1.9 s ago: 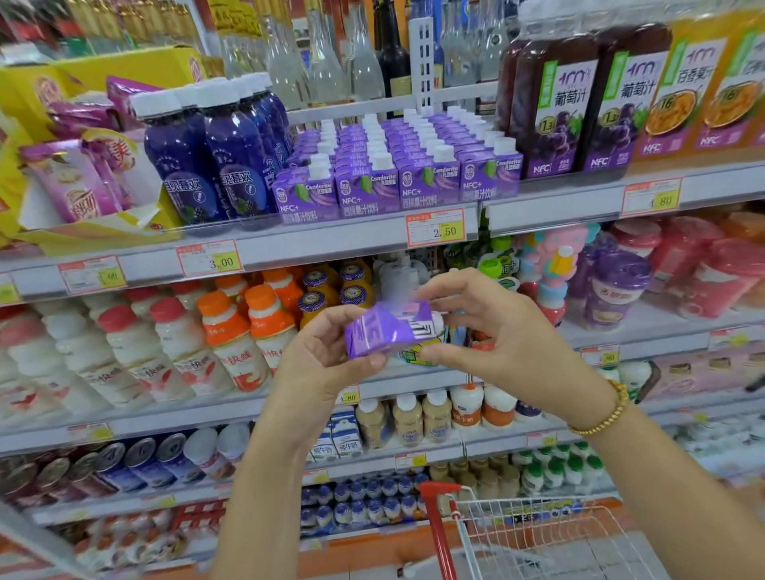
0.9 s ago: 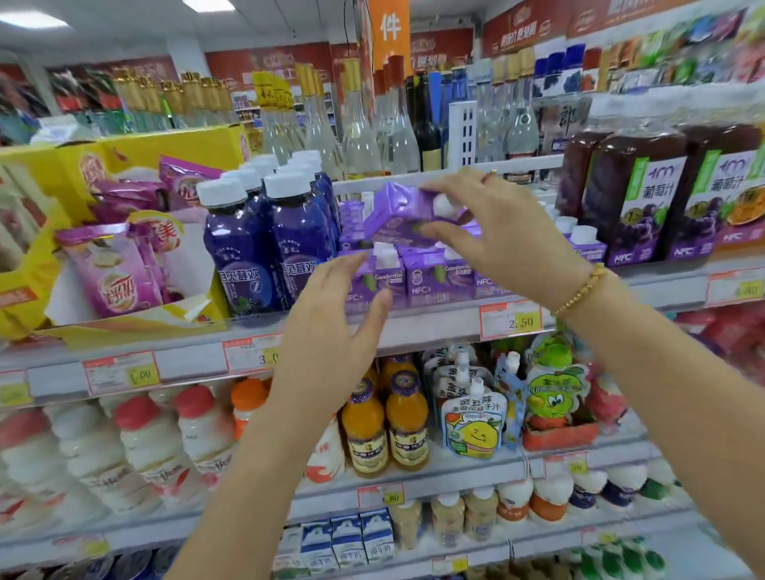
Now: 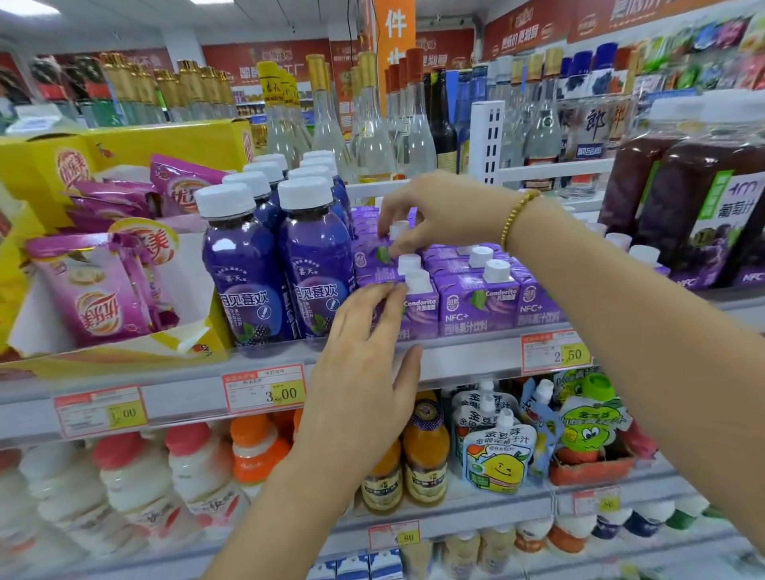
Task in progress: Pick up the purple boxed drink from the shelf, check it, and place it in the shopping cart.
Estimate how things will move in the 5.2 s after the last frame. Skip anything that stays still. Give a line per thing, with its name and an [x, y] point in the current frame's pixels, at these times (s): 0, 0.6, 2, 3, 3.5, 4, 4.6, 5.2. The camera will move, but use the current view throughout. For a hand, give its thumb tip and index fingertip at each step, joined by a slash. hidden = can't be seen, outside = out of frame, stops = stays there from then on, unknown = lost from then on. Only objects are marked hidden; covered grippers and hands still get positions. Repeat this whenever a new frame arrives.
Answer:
small purple juice carton: hidden hidden [584, 436] [550, 489] [537, 484] [515, 404] [394, 201] [384, 248]
left hand: [413, 344]/[396, 287] [410, 340]/[398, 283] [576, 451]/[545, 424] [570, 542]/[546, 497] [538, 513]/[520, 464] [529, 427]/[503, 411] [412, 335]/[401, 286] [409, 332]/[401, 285]
right hand: [385, 248]/[382, 234] [390, 235]/[398, 237] [627, 477]/[597, 412] [580, 504]/[569, 438] [585, 510]/[586, 447] [558, 404]/[520, 370] [402, 198]/[398, 169] [394, 225]/[388, 231]

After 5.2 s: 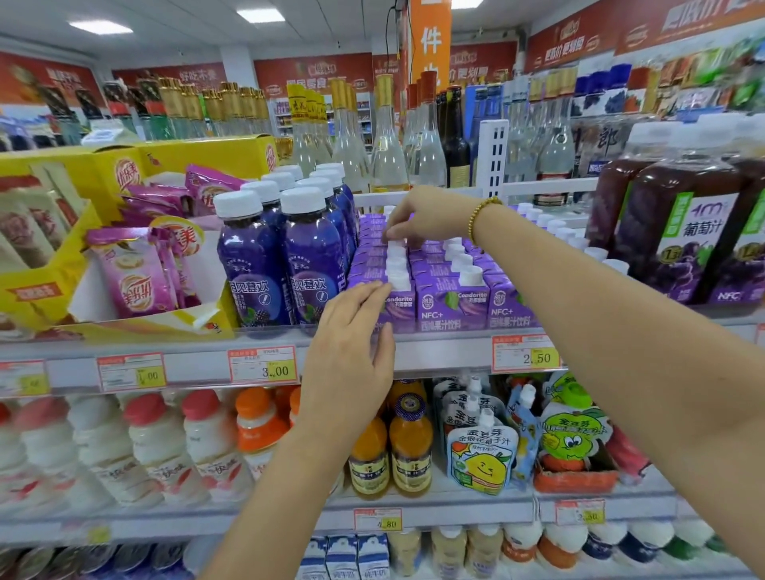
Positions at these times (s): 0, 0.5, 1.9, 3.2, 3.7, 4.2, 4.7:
small purple juice carton: hidden hidden [516, 415] [445, 420] [429, 354] [399, 193] [380, 223]
left hand: [388, 326]/[384, 284] [388, 326]/[385, 283] [490, 418]/[492, 427] [438, 430]/[439, 397] [400, 333]/[427, 367] [408, 326]/[387, 280] [382, 316]/[384, 279]
right hand: [389, 232]/[385, 237] [388, 229]/[394, 226] [541, 432]/[523, 394] [499, 445]/[491, 400] [455, 346]/[440, 314] [406, 197]/[413, 163] [392, 223]/[390, 196]

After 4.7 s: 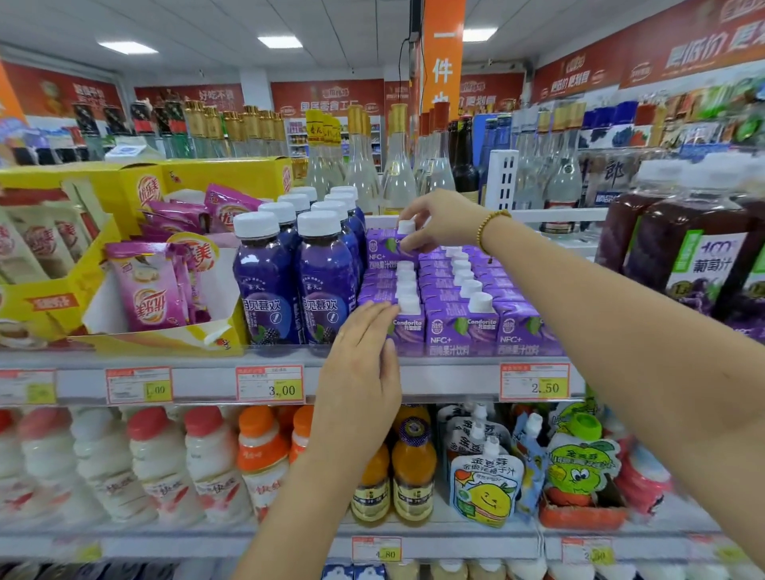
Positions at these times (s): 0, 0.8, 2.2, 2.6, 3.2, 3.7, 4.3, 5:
small purple juice carton: [391, 245] [389, 270] hidden hidden hidden hidden hidden hidden
small purple juice carton: [388, 253] [387, 253] [503, 398] [581, 440] [534, 501] [537, 479] [508, 414] [409, 214]
left hand: [391, 339]/[394, 302] [389, 344]/[394, 303] [516, 397]/[510, 387] [581, 443]/[568, 466] [500, 464]/[536, 523] [553, 545]/[512, 455] [507, 427]/[491, 401] [401, 343]/[394, 296]
right hand: [402, 246]/[401, 220] [397, 254]/[399, 248] [552, 401]/[522, 370] [622, 444]/[593, 409] [566, 524]/[554, 485] [602, 534]/[577, 452] [531, 427]/[521, 379] [409, 216]/[429, 202]

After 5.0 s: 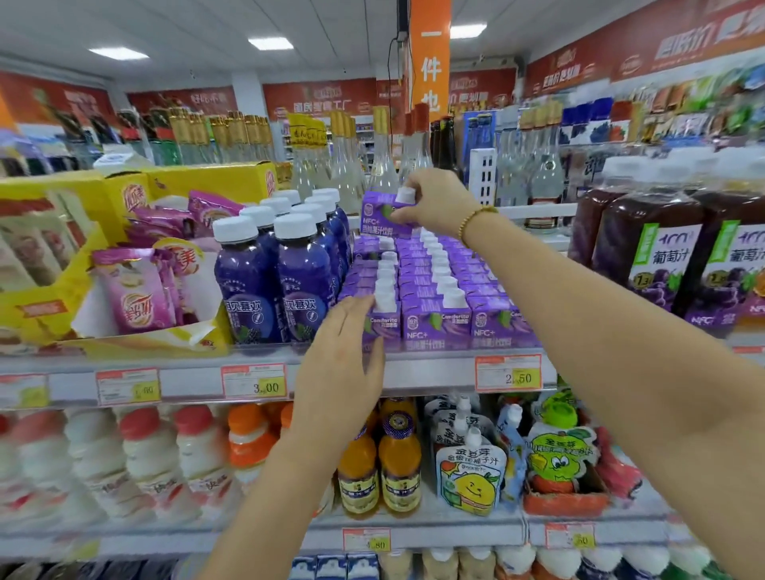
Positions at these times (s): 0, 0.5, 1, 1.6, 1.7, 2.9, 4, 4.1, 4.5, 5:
small purple juice carton: [387, 214] [373, 264] hidden hidden hidden hidden hidden hidden hidden hidden
small purple juice carton: [372, 246] [372, 246] [371, 247] [384, 214] [395, 209] [503, 421] [463, 420] [460, 408] [401, 306] [379, 219]
left hand: [379, 339]/[371, 294] [374, 340]/[367, 307] [376, 337]/[366, 304] [377, 326]/[372, 292] [376, 323]/[373, 290] [488, 431]/[485, 435] [449, 443]/[434, 393] [443, 435]/[428, 383] [353, 282]/[377, 315] [372, 333]/[370, 309]
right hand: [387, 216]/[407, 202] [383, 248]/[381, 237] [382, 242]/[392, 239] [399, 185]/[410, 198] [414, 179]/[420, 185] [509, 419]/[491, 410] [487, 439]/[487, 386] [486, 425]/[488, 362] [432, 315]/[422, 279] [381, 217]/[386, 198]

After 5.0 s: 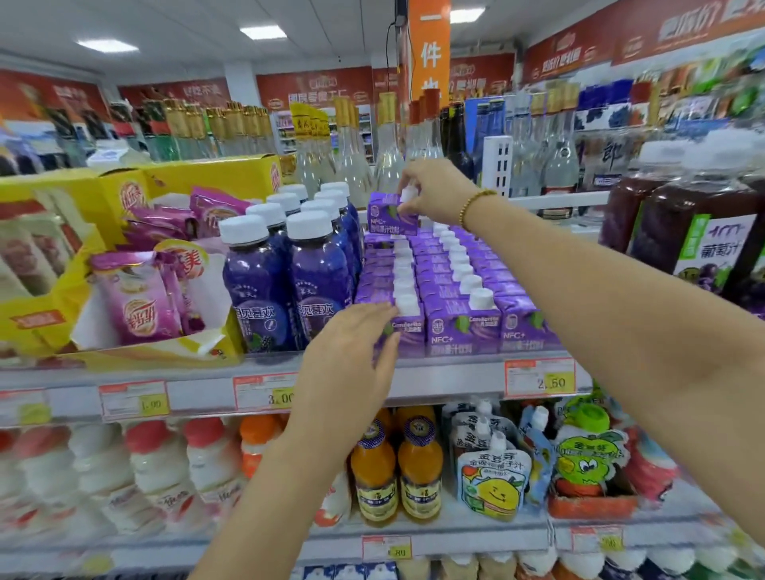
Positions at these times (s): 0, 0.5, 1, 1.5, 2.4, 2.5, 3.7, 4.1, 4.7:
small purple juice carton: [393, 214] [384, 244] hidden hidden hidden hidden hidden hidden hidden
small purple juice carton: hidden hidden [382, 237] [402, 203] [551, 423] [547, 421] [484, 432] [492, 407] [445, 218]
left hand: [395, 339]/[391, 312] [391, 332]/[393, 310] [399, 335]/[395, 311] [394, 310]/[393, 292] [537, 431]/[552, 450] [558, 454]/[545, 456] [490, 485]/[447, 406] [502, 454]/[464, 392] [417, 316]/[403, 279]
right hand: [396, 212]/[400, 191] [392, 233]/[383, 224] [385, 236]/[395, 228] [411, 178]/[416, 184] [573, 443]/[549, 390] [563, 425]/[538, 390] [528, 460]/[518, 384] [529, 425]/[536, 352] [444, 221]/[450, 193]

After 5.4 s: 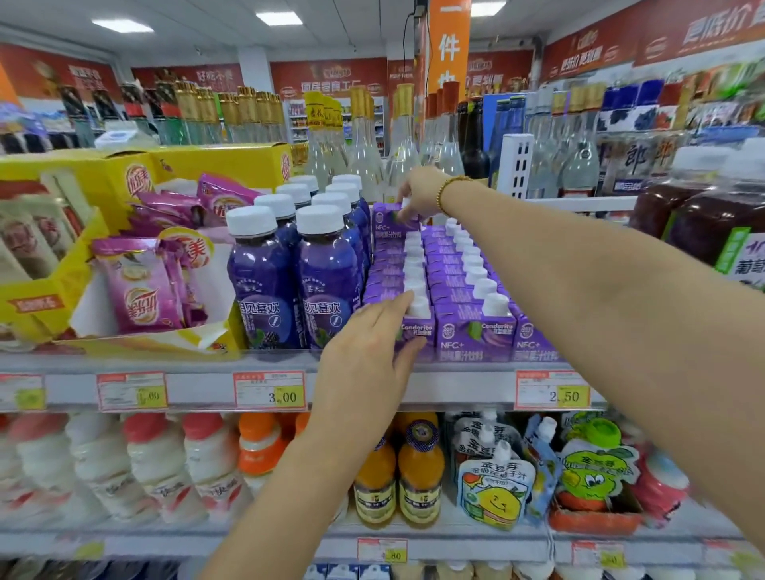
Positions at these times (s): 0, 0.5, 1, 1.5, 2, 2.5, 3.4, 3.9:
small purple juice carton: hidden hidden [394, 213] [435, 187] [612, 463] outside outside outside
left hand: [419, 344]/[404, 301] [419, 333]/[407, 286] [416, 330]/[409, 282] [435, 300]/[412, 276] [566, 476]/[571, 476] outside outside outside
right hand: [394, 219]/[399, 205] [402, 221]/[412, 220] [402, 199]/[412, 203] [445, 143]/[467, 153] [650, 437]/[630, 415] outside/[714, 571] outside outside

